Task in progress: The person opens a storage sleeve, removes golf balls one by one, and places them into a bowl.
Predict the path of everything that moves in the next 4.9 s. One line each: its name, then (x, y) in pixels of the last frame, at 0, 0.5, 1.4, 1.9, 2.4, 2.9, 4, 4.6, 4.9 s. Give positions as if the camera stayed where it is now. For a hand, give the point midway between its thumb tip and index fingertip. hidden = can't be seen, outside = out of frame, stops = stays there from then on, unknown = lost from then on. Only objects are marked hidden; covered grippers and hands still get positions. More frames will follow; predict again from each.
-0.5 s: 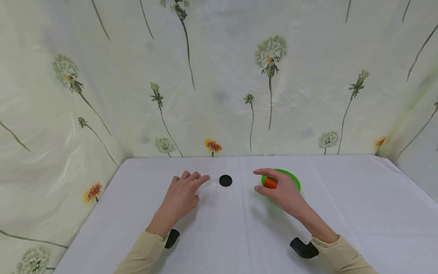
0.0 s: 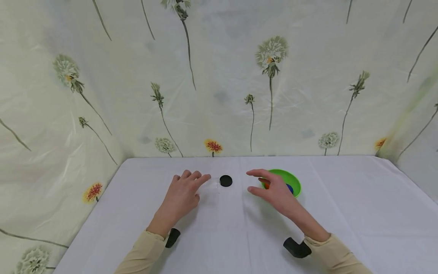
orange golf ball: hidden hidden hidden hidden hidden (213, 186) (242, 182) (258, 172) (264, 171)
right hand: (255, 179) (248, 181) (238, 183) (234, 185) (233, 185) (233, 186) (248, 180) (264, 171) (269, 170)

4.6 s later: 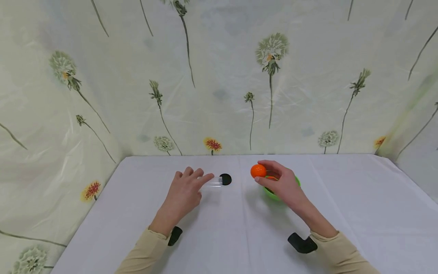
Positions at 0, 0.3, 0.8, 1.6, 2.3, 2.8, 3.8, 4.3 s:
clear plastic storage sleeve: (203, 183) (203, 183) (203, 184) (204, 184) (203, 185) (204, 185) (203, 174) (201, 171)
orange golf ball: (258, 171) (263, 170) (273, 168) (284, 171) (283, 175) (281, 182) stops
left hand: (214, 181) (215, 181) (215, 182) (216, 182) (215, 183) (215, 182) (212, 176) (212, 170)
right hand: (263, 169) (269, 169) (278, 165) (288, 171) (287, 172) (286, 172) (276, 172) (273, 172)

